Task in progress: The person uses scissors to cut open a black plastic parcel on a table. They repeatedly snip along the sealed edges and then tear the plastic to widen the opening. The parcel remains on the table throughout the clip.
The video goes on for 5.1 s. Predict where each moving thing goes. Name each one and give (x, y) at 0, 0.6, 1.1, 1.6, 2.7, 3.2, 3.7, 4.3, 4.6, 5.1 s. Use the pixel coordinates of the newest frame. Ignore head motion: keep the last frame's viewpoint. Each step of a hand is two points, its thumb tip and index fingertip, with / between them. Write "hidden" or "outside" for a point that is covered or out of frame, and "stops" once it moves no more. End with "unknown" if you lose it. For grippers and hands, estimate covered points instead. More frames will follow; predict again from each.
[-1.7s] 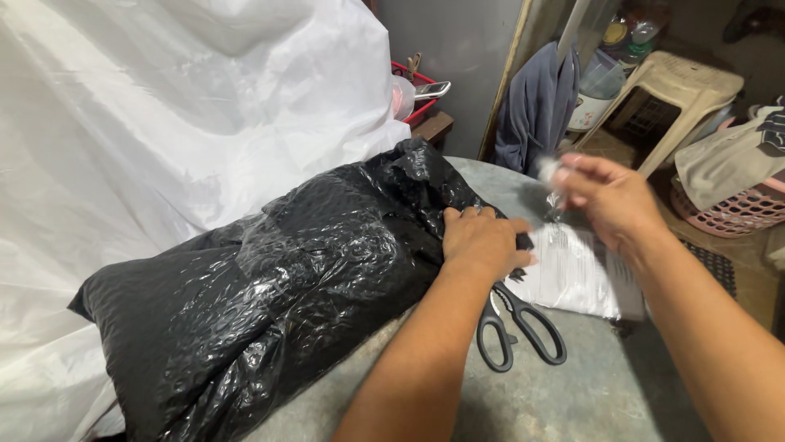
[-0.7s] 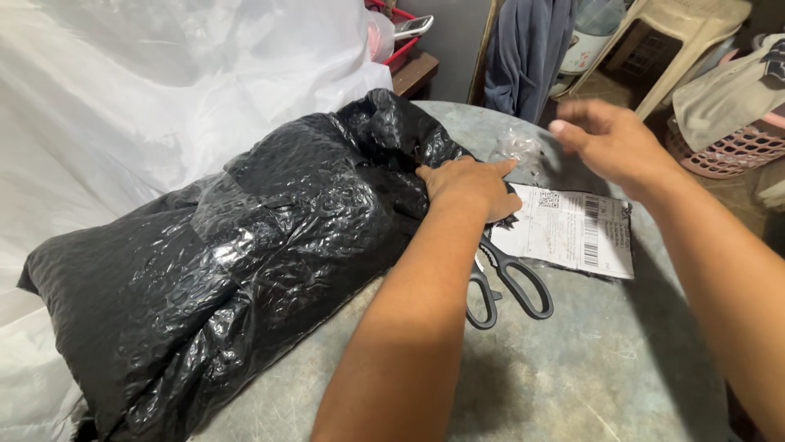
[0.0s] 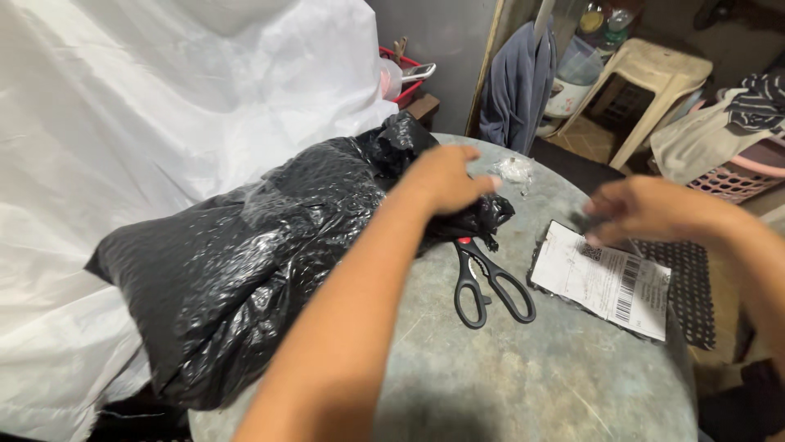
black plastic parcel: (282, 246) (312, 246) (329, 229) (330, 232) (346, 230) (345, 227) (341, 221) (335, 235) (339, 239) (344, 238)
strip of clear tape: hidden hidden hidden hidden hidden hidden hidden (360, 177) (367, 172) (404, 153)
left hand: (492, 184)/(471, 151) (351, 194)/(345, 172) (367, 187)/(370, 159) (375, 169)/(371, 162) (383, 146)/(378, 163) (381, 143)/(377, 163) (363, 127)/(370, 154) (352, 213)/(341, 164) (351, 232)/(345, 161) (363, 218)/(345, 153)
right hand: (583, 243)/(584, 215) (409, 198)/(400, 179) (406, 157)/(399, 128) (375, 196)/(384, 183) (368, 191)/(384, 194) (369, 188)/(380, 196) (395, 190)/(364, 151) (373, 205)/(367, 187) (392, 160)/(391, 164) (436, 144)/(427, 145)

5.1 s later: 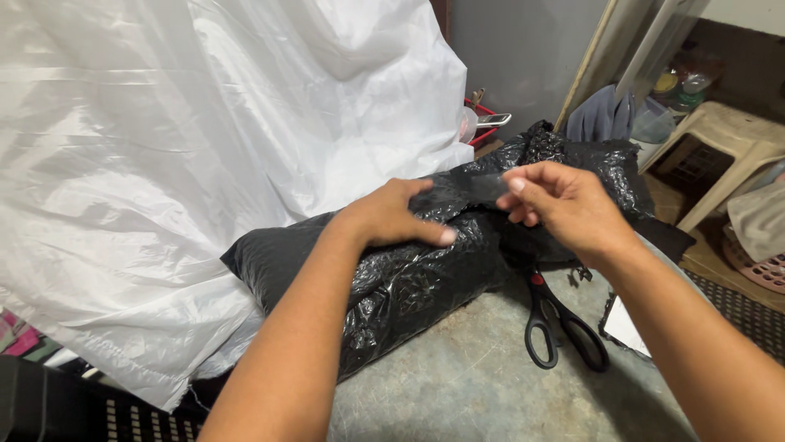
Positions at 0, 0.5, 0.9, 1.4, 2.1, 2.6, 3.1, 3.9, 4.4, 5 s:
black plastic parcel: (423, 258) (407, 237) (391, 242) (371, 253) (368, 250) (369, 247) (381, 246) (408, 249) stops
crumpled wad of clear tape: hidden hidden hidden hidden (538, 214) (594, 214) (596, 225) (590, 237) stops
strip of clear tape: (486, 188) (619, 173) (591, 159) (598, 198) hidden hidden hidden hidden hidden hidden
left hand: (447, 240)/(428, 184) (585, 234)/(562, 146) (564, 196)/(570, 148) (497, 203)/(488, 174) (520, 204)/(507, 167) (535, 189)/(504, 156) (526, 151)/(514, 132) (376, 217)/(369, 209) (403, 250)/(409, 228) (426, 257)/(423, 239)
right hand: (518, 182)/(507, 182) (620, 172)/(611, 177) (607, 154)/(595, 162) (611, 197)/(606, 204) (549, 223)/(550, 209) (596, 217)/(601, 217) (620, 225)/(609, 223) (452, 231)/(454, 212) (431, 259)/(436, 243) (438, 263)/(438, 222)

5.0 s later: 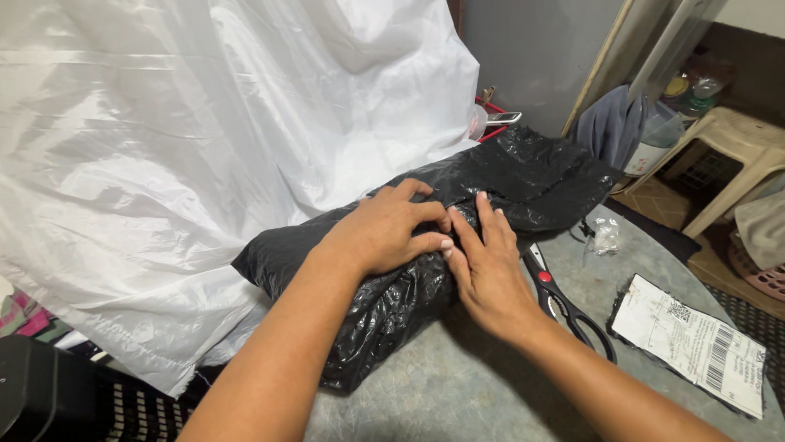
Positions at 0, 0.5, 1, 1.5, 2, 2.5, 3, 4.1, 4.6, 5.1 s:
black plastic parcel: (423, 239) (422, 228) (417, 225) (419, 233) (421, 232) (423, 229) (423, 233) stops
left hand: (444, 247)/(441, 228) (478, 239)/(448, 225) (476, 270)/(448, 236) (472, 276)/(445, 248) (483, 258)/(467, 226) (477, 255)/(460, 240) (478, 238)/(462, 229) (453, 279)/(470, 219) (459, 242)/(457, 190) (444, 278)/(462, 205)
right hand: (454, 253)/(456, 212) (463, 213)/(475, 180) (462, 223)/(473, 183) (461, 244)/(478, 184) (466, 239)/(473, 180) (469, 260)/(475, 181) (487, 241)/(484, 237) (471, 221)/(484, 242) (464, 244)/(455, 213) (472, 237)/(465, 237)

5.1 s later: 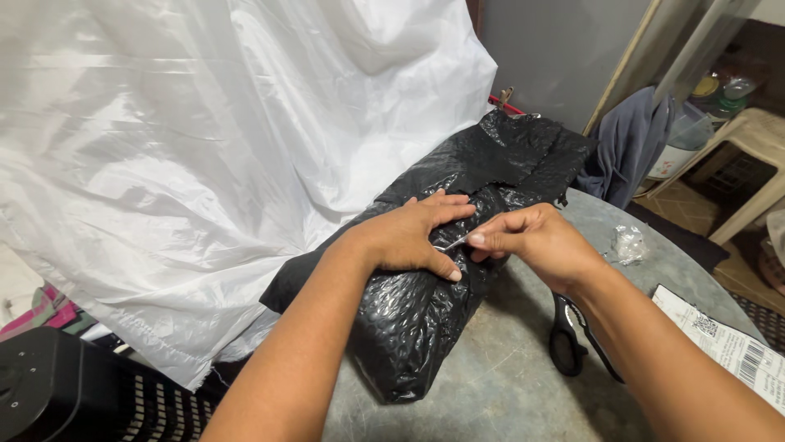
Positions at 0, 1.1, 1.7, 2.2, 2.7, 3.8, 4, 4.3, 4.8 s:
black scissors with red pivot: (573, 322) (573, 322) (564, 299) (570, 297) (574, 244) (552, 223) (552, 215) (548, 206) (547, 198)
strip of clear tape: (454, 243) (473, 241) (473, 241) (472, 208) (454, 192) (463, 193) (463, 198) (460, 204) (475, 191)
left hand: (452, 282)/(471, 209) (469, 264)/(473, 212) (469, 254)/(461, 231) (458, 226)/(470, 179) (452, 226)/(463, 211) (446, 203)/(452, 167) (451, 195)/(463, 166) (463, 195)/(469, 175) (475, 191)/(466, 175)
right hand: (480, 242)/(474, 242) (513, 212)/(495, 213) (568, 336)/(566, 291) (568, 306)/(574, 277) (580, 300)/(563, 245) (569, 275)/(545, 214) (568, 267)/(540, 206) (562, 259)/(533, 200) (551, 251)/(528, 205)

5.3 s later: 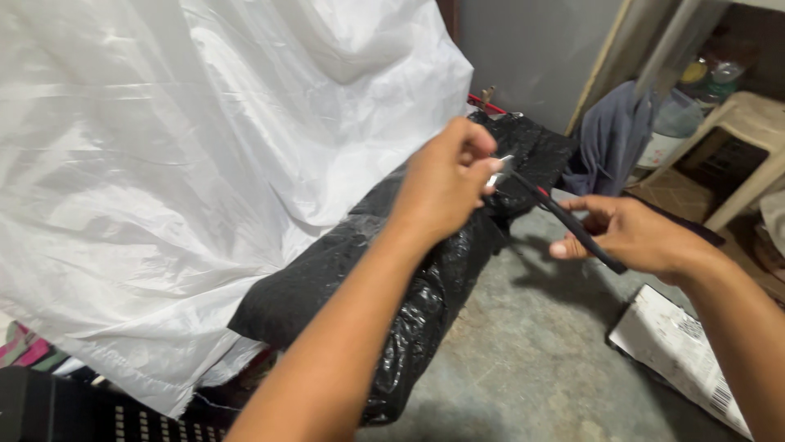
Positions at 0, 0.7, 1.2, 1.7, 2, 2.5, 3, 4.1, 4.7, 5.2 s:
black plastic parcel: (405, 252) (405, 252) (405, 252) (405, 252) (414, 250) (409, 265) (408, 267) (411, 258) stops
black scissors with red pivot: (558, 211) (628, 236) (624, 242) (629, 225) (564, 229) (506, 254) (472, 220) (451, 220) (457, 223) (432, 221)
left hand: (496, 167)/(486, 154) (586, 210)/(583, 204) (583, 241)/(592, 224) (532, 205)/(526, 181) (448, 240)/(428, 209) (428, 254)/(420, 240) (433, 251)/(425, 246) (430, 235)/(414, 230) (407, 223)/(403, 224) (391, 213)/(388, 215)
right hand: (549, 252)/(555, 216) (614, 254)/(618, 255) (614, 262)/(616, 252) (622, 257)/(629, 229) (573, 262)/(565, 226) (519, 293)/(504, 252) (459, 265)/(463, 230) (441, 256)/(449, 221) (442, 252)/(446, 226) (422, 262)/(436, 228)

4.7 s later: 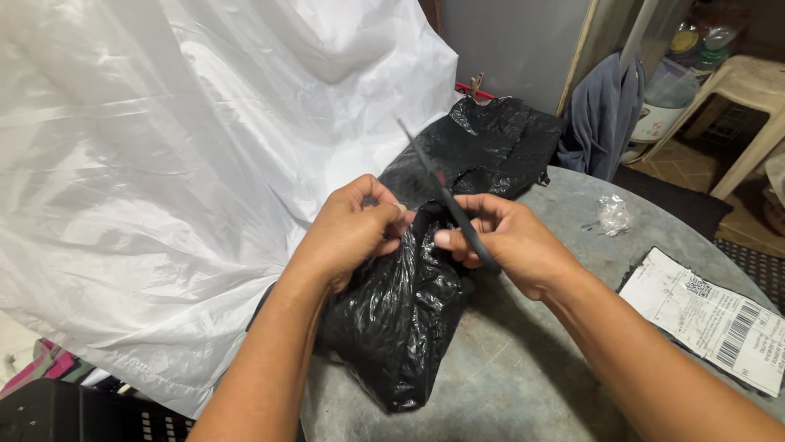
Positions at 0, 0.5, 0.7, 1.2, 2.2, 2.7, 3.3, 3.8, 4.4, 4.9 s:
black plastic parcel: (411, 246) (410, 244) (410, 243) (411, 246) (406, 247) (395, 242) (394, 243) (394, 243) (402, 230) (407, 235)
black scissors with red pivot: (454, 206) (429, 207) (440, 213) (435, 192) (495, 209) (473, 182) (471, 176) (530, 155) (616, 167) (600, 184)
strip of clear tape: (402, 223) (395, 221) (398, 215) (414, 226) (385, 191) (377, 211) (355, 136) (501, 196) hidden hidden
left hand: (403, 210)/(399, 211) (386, 202)/(383, 204) (391, 203)/(392, 205) (412, 224)/(402, 224) (377, 195)/(380, 197) (383, 194)/(383, 189) (371, 146)/(372, 143) (500, 203)/(484, 149) (502, 223)/(501, 191) (411, 198)/(392, 177)
right hand: (440, 237)/(444, 210) (421, 249)/(434, 213) (437, 260)/(449, 217) (423, 229)/(441, 200) (505, 263)/(487, 197) (503, 230)/(463, 163) (497, 207)/(490, 169) (516, 188)/(505, 188) (620, 206)/(630, 181) (617, 212)/(621, 187)

